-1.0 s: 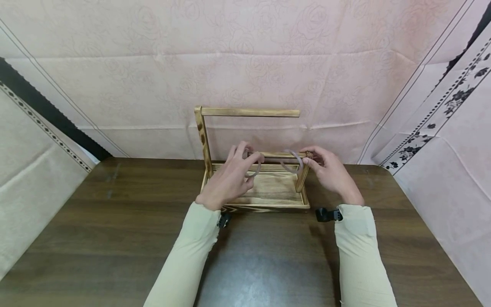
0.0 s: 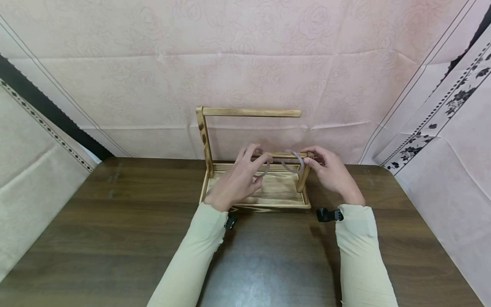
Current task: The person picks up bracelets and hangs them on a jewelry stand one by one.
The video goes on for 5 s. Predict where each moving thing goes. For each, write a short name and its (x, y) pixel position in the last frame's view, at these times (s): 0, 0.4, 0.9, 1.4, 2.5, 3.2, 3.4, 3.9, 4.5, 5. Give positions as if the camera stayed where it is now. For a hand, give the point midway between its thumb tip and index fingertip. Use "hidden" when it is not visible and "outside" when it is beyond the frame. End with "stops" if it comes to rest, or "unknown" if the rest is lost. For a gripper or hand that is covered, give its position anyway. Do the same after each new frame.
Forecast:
pale lilac bangle bracelet: (261, 165) (263, 165) (267, 164) (270, 164) (276, 165) (279, 164) (281, 162) (276, 161) stops
left hand: (265, 170) (267, 169) (271, 170) (273, 170) (281, 169) (283, 166) (283, 166) (273, 157) (241, 137) (218, 126)

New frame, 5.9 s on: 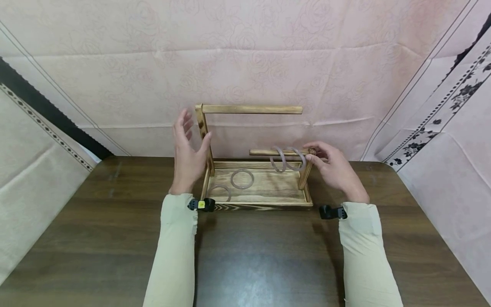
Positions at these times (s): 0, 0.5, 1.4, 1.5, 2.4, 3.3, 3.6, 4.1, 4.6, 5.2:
left hand: (198, 122) (204, 130) (206, 140) (206, 142) (207, 143) stops
right hand: (304, 151) (305, 147) (306, 142) (305, 142) (275, 159) (254, 178) (244, 181) (228, 185) stops

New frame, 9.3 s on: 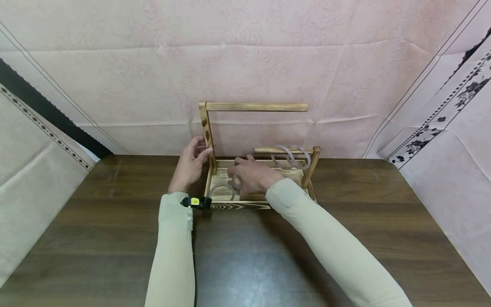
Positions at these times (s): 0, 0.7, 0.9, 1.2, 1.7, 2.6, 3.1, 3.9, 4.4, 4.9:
pale lilac bangle bracelet: (239, 179) (236, 181) (235, 181) (235, 181) (234, 180) (234, 171) (239, 159) (247, 142) (255, 133) (261, 127)
right hand: (234, 188) (229, 190) (228, 190) (227, 189) (225, 187) (221, 175) (230, 160) (237, 142) (246, 133) (252, 129)

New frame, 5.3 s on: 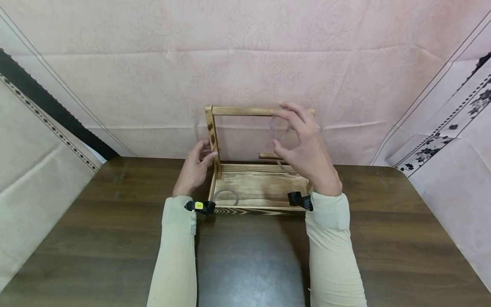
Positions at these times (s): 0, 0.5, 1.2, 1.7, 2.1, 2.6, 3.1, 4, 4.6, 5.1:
pale lilac bangle bracelet: (280, 127) (288, 125) (296, 124) (304, 123) (307, 122) (310, 122) (310, 122) (301, 121) (298, 121) (294, 121)
right hand: (272, 127) (280, 125) (287, 123) (295, 122) (299, 121) (302, 121) (301, 121) (294, 121) (290, 121) (287, 121)

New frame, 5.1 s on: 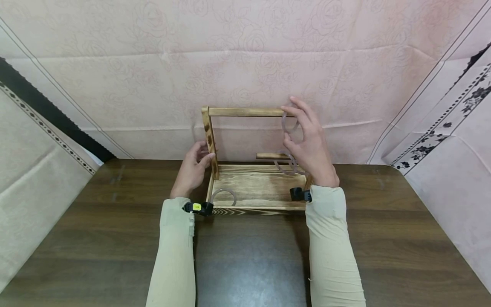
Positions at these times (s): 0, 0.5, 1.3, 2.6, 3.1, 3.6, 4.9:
pale lilac bangle bracelet: (290, 121) (286, 121) (276, 123) (261, 123) (256, 123) (250, 123) (237, 120)
right hand: (283, 121) (279, 122) (269, 123) (255, 124) (250, 124) (243, 125) (234, 129)

